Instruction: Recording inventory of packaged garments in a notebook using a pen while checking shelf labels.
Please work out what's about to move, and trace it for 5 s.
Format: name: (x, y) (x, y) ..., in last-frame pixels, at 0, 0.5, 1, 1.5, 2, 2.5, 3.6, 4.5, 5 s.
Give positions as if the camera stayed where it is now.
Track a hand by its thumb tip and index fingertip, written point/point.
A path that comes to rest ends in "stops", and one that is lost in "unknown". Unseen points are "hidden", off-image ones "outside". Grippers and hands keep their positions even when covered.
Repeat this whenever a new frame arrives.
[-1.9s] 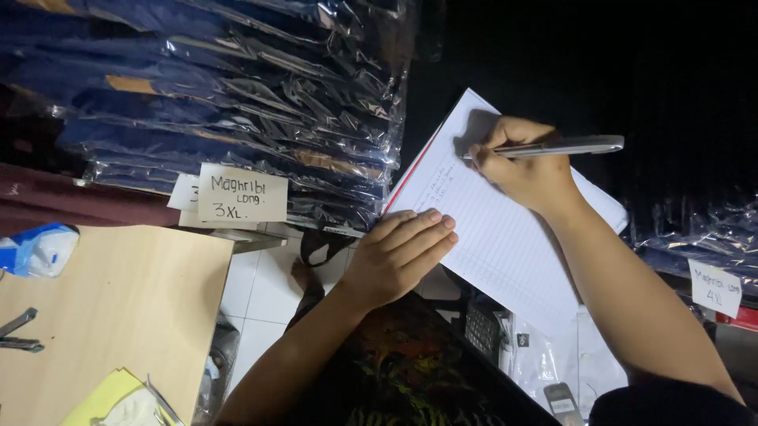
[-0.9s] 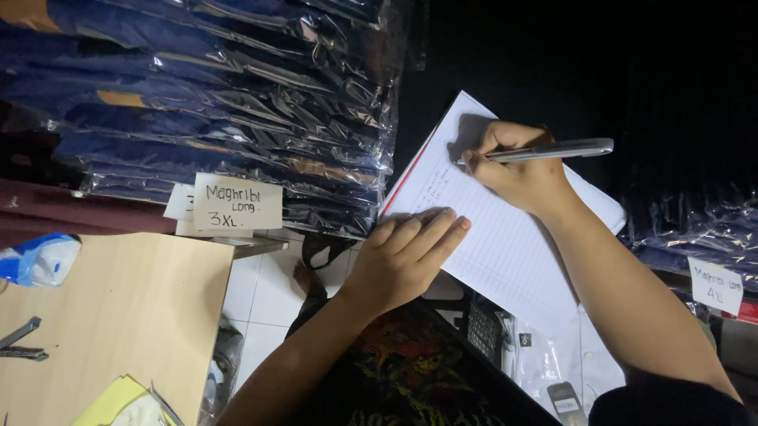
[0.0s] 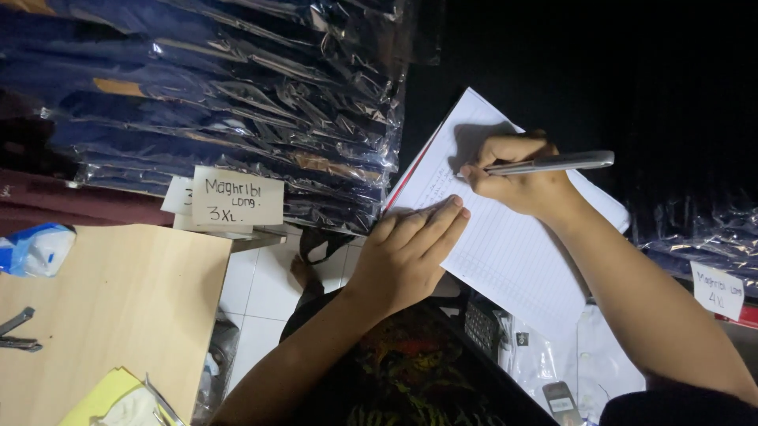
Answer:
silver pen: (539, 166) (540, 165) (537, 166) (537, 166) (537, 165) (537, 164) (540, 160) (649, 176) (583, 271)
left hand: (440, 238)/(471, 211) (440, 239)/(472, 212) (439, 239)/(472, 212) (440, 238)/(471, 211) (442, 237)/(471, 212) (440, 239)/(470, 212) (441, 237)/(470, 212) (450, 262)/(465, 252) (455, 271)/(460, 236)
right hand: (458, 171)/(479, 182) (457, 166)/(479, 181) (455, 167)/(480, 182) (455, 163)/(478, 178) (454, 165)/(481, 181) (456, 163)/(477, 179) (457, 161)/(480, 176) (626, 125)/(565, 128) (531, 253)/(554, 242)

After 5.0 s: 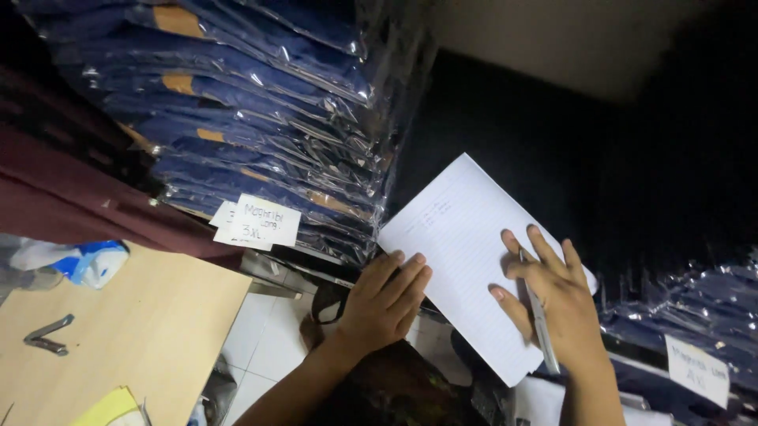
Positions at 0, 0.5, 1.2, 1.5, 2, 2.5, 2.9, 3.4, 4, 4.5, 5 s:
silver pen: (537, 314) (549, 327) (374, 382) hidden hidden hidden hidden hidden hidden hidden (411, 349)
white lined notebook with red cover: (486, 263) (491, 265) (485, 271) (485, 271) (485, 271) (485, 271) (485, 271) (485, 271) (485, 277) (478, 275) (479, 227)
left hand: (422, 296)/(430, 269) (425, 295)/(429, 275) (303, 398)/(313, 355) (262, 400)/(261, 409) (180, 389)/(204, 357) (201, 395)/(233, 374) (272, 398)/(294, 394) (380, 396)/(402, 382) (439, 379)/(426, 326) (415, 335)/(408, 294) (502, 393)/(486, 364)
right hand: (493, 294)/(513, 286) (501, 300)/(519, 296) (363, 378)/(372, 358) (280, 380)/(303, 390) (240, 400)/(271, 369) (252, 395)/(276, 374) (287, 399)/(301, 388) (550, 423)/(497, 407) (523, 380)/(494, 360) (434, 367)/(392, 379) (417, 401)/(409, 409)

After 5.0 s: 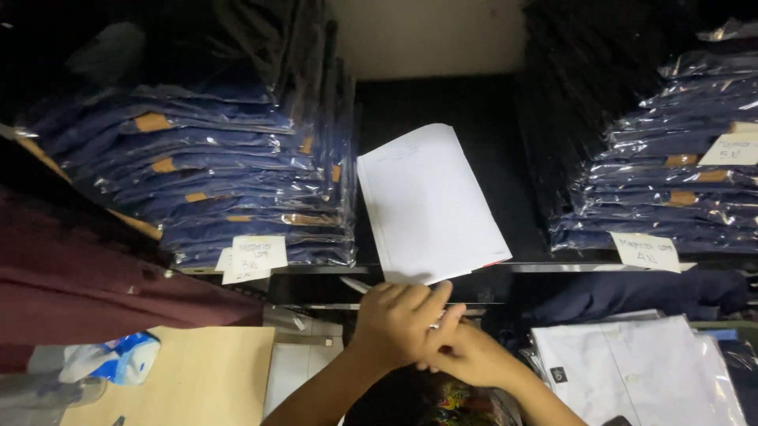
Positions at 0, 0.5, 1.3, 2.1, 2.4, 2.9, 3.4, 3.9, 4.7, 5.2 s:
silver pen: (385, 298) (508, 251) (537, 252) (531, 188) (527, 187) (534, 185) (542, 174) (545, 168) stops
left hand: (461, 305)/(445, 291) (558, 270)/(573, 257) (586, 270)/(596, 256) (588, 220)/(577, 206) (585, 219)/(571, 203) (602, 214)/(577, 204) (613, 195)/(582, 197) (619, 185)/(587, 189) (583, 182)/(593, 188) (607, 185)/(579, 187)
right hand: (422, 355)/(419, 366) (593, 297)/(612, 272) (588, 275)/(599, 251) (580, 282)/(590, 235) (586, 280)/(600, 239) (581, 278)/(588, 242) (589, 266)/(579, 258) (580, 265)/(597, 226) (562, 241)/(590, 216) (569, 242)/(592, 218)

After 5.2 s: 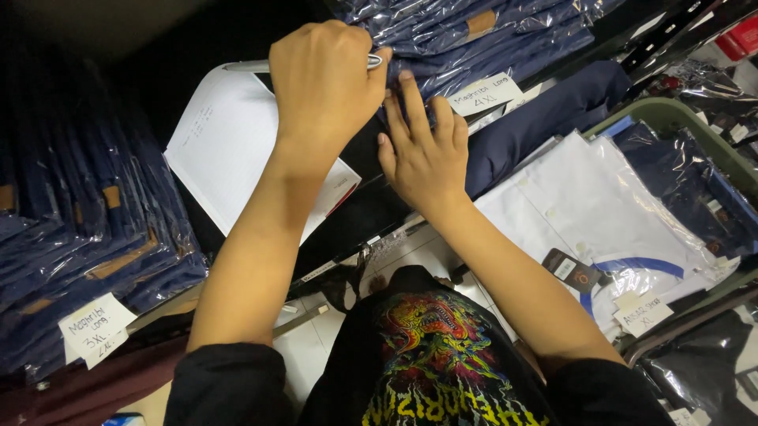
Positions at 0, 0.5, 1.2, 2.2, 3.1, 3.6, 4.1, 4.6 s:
silver pen: (302, 64) (302, 79) (290, 73) (288, 56) (288, 58) (276, 30) outside outside
left hand: (381, 47)/(353, 66) (381, 63)/(354, 76) (389, 58)/(337, 41) (361, 25)/(332, 28) (364, 28)/(330, 27) (324, 16)/outside outside outside
right hand: (381, 133)/(389, 93) (374, 138)/(382, 120) (384, 132)/(409, 87) (382, 117)/(379, 60) (386, 111)/(395, 81) (384, 103)/(363, 51) (389, 89)/(380, 54) (384, 86)/(379, 48)

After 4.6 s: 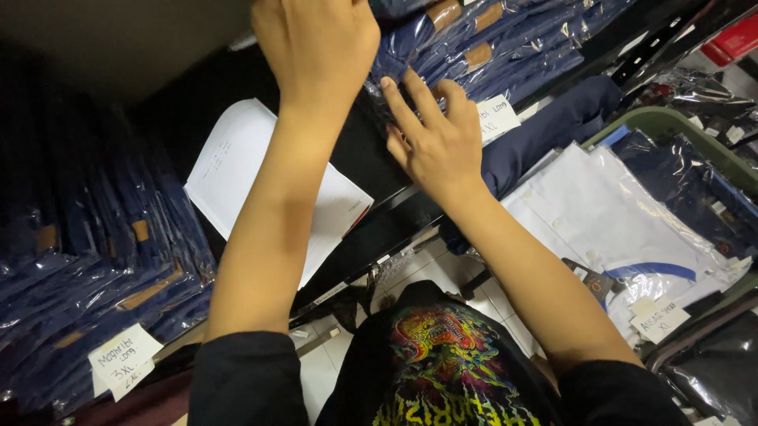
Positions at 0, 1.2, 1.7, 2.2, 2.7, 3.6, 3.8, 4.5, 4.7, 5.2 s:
silver pen: (284, 20) hidden hidden hidden (320, 275) (329, 250) (268, 191) (281, 197) (261, 149) (243, 180)
white lined notebook with red cover: (271, 192) (271, 192) (271, 192) (271, 192) (271, 192) (257, 195) (280, 193) (301, 205) (290, 200) (290, 200)
right hand: (394, 117)/(388, 84) (389, 116)/(395, 78) (392, 111)/(408, 99) (382, 127)/(386, 85) (354, 238)/(353, 204) (280, 238)/(302, 225) (252, 186)/(257, 165) (255, 202)/(263, 188) (228, 159)/(234, 154) (229, 223)/(240, 220)

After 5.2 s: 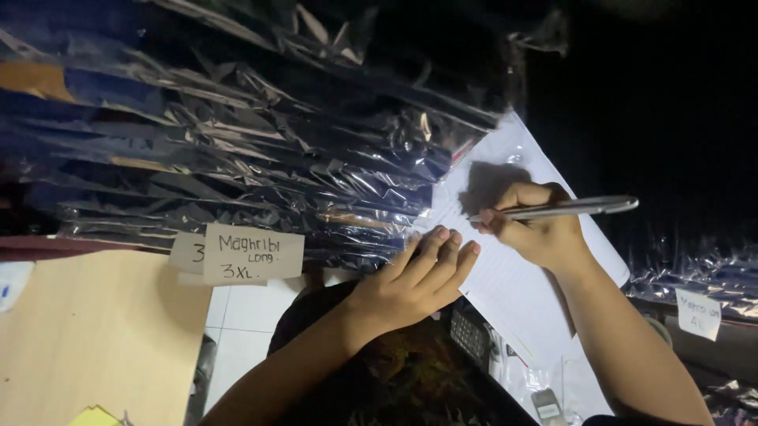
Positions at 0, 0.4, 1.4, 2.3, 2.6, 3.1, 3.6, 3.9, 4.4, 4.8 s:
left hand: (464, 285)/(472, 246) (463, 286)/(467, 255) (464, 268)/(472, 253) (472, 284)/(475, 252) stops
right hand: (472, 216)/(485, 224) (467, 207)/(491, 231) (471, 210)/(498, 235) (468, 206)/(503, 236) (473, 205)/(506, 236) (481, 209)/(510, 233) (481, 202)/(505, 230) (474, 205)/(504, 233) (476, 200)/(505, 228) (481, 201)/(507, 228)

